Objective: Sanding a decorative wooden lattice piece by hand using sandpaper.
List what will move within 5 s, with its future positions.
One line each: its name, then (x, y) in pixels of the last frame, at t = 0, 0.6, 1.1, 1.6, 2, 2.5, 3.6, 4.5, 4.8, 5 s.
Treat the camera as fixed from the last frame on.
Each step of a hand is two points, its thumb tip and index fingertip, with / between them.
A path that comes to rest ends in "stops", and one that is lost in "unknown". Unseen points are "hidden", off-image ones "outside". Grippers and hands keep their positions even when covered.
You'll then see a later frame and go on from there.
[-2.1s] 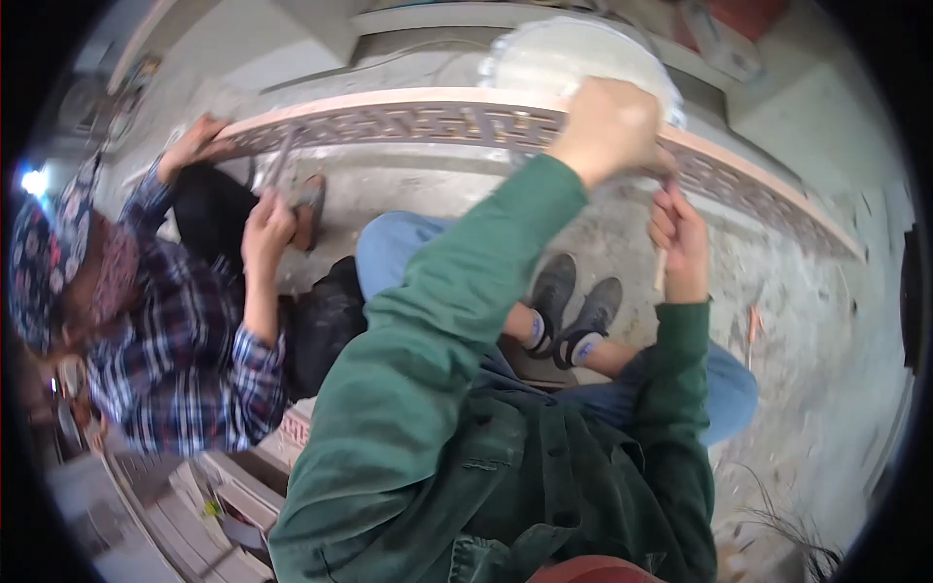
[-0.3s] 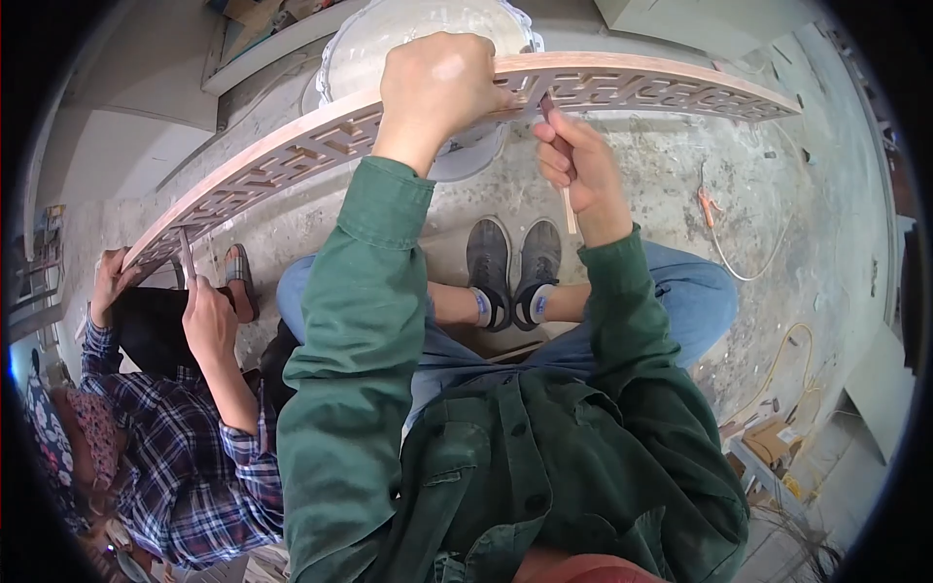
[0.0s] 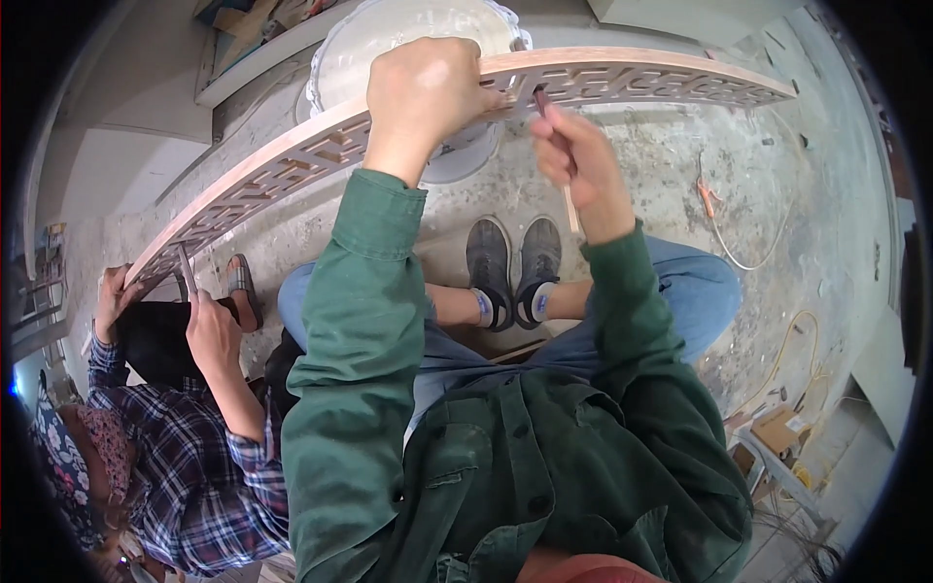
sandpaper-wrapped wooden stick: (558, 154) (551, 161) (555, 173) (558, 179) (553, 175) (553, 181) (542, 156) (544, 157) (553, 178) (544, 157)
right hand: (556, 115)/(549, 126) (550, 123)/(543, 135) (556, 142)/(551, 149) (561, 156)/(555, 164) (554, 152)/(547, 157) (554, 160)/(545, 166) (540, 123)/(535, 131) (538, 123)/(532, 131) (550, 158)/(541, 166) (539, 127)/(534, 141)

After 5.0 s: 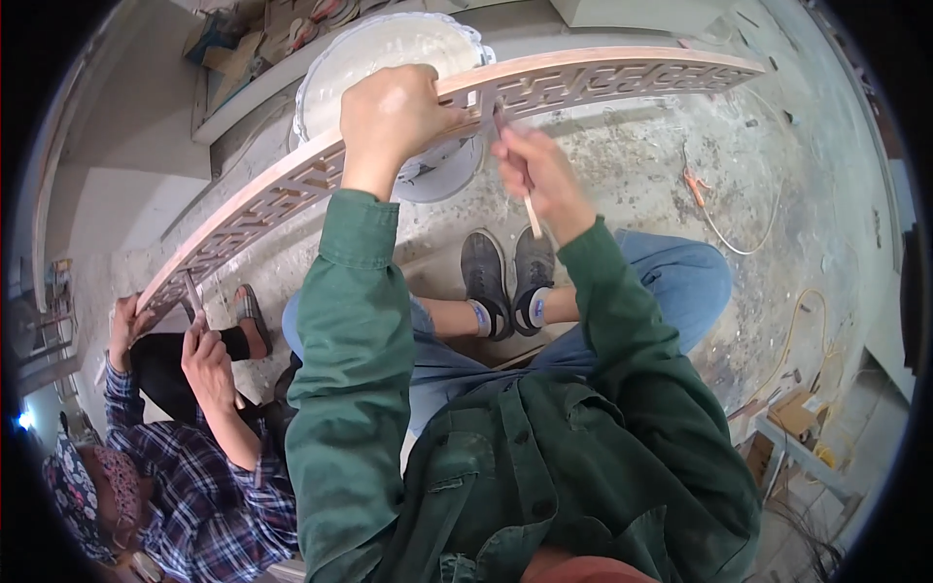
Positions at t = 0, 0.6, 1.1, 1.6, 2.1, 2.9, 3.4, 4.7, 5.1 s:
sandpaper-wrapped wooden stick: (516, 163) (565, 239) (529, 263) (573, 199) (566, 156) (551, 158) (553, 164) (537, 185) (521, 207)
left hand: (458, 116)/(421, 103) (478, 134)/(458, 96) (507, 242)/(517, 230) (452, 127)/(445, 115) (486, 67)/(440, 98) (490, 71)/(442, 95) (497, 77)/(438, 103) (476, 104)/(447, 80) (501, 167)/(505, 160)
right hand: (508, 135)/(505, 150) (577, 242)/(570, 234) (543, 289)/(530, 254) (571, 212)/(562, 166) (568, 159)/(548, 117) (552, 181)/(541, 133) (551, 181)/(543, 133) (535, 202)/(530, 149) (533, 239)/(518, 187)

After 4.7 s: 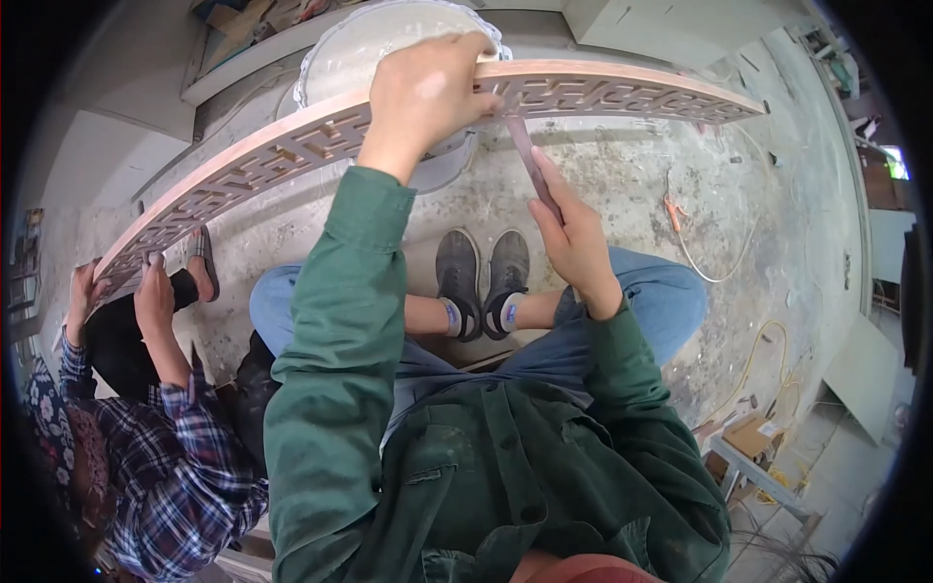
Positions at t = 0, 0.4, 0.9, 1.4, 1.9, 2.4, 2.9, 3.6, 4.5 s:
sandpaper-wrapped wooden stick: (542, 187) (527, 205) (554, 170) (556, 146) (551, 144) (555, 158) (556, 146) (557, 161) (538, 141)
left hand: (498, 97)/(475, 68) (516, 162)/(518, 156) (512, 62)/(486, 61) (523, 93)/(455, 87) (517, 97)/(452, 86) (499, 107)/(459, 86) (491, 106)/(459, 87) (489, 108)/(456, 89) (487, 106)/(451, 88)
right hand: (537, 203)/(542, 150) (530, 239)/(525, 186) (552, 180)/(547, 132) (550, 154)/(548, 110) (552, 155)/(544, 114) (554, 175)/(551, 131) (548, 155)/(548, 112) (548, 170)/(551, 125) (535, 156)/(537, 108)

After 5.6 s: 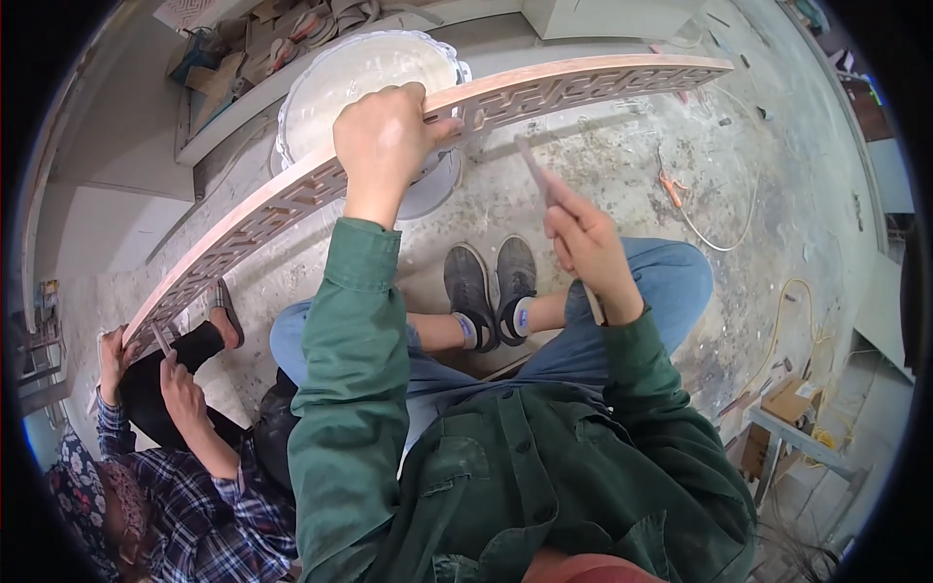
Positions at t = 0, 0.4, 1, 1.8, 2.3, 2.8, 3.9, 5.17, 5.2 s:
sandpaper-wrapped wooden stick: (560, 226) (544, 165) (530, 162) (535, 161) (526, 137) (527, 155) (526, 134) (519, 164) (523, 168)
right hand: (549, 217)/(539, 177) (539, 175)/(534, 130) (527, 163)/(510, 113) (532, 159)/(517, 110) (532, 152)/(514, 100) (529, 165)/(515, 114) (530, 156)/(519, 100) (519, 181)/(507, 132) (524, 179)/(512, 128)

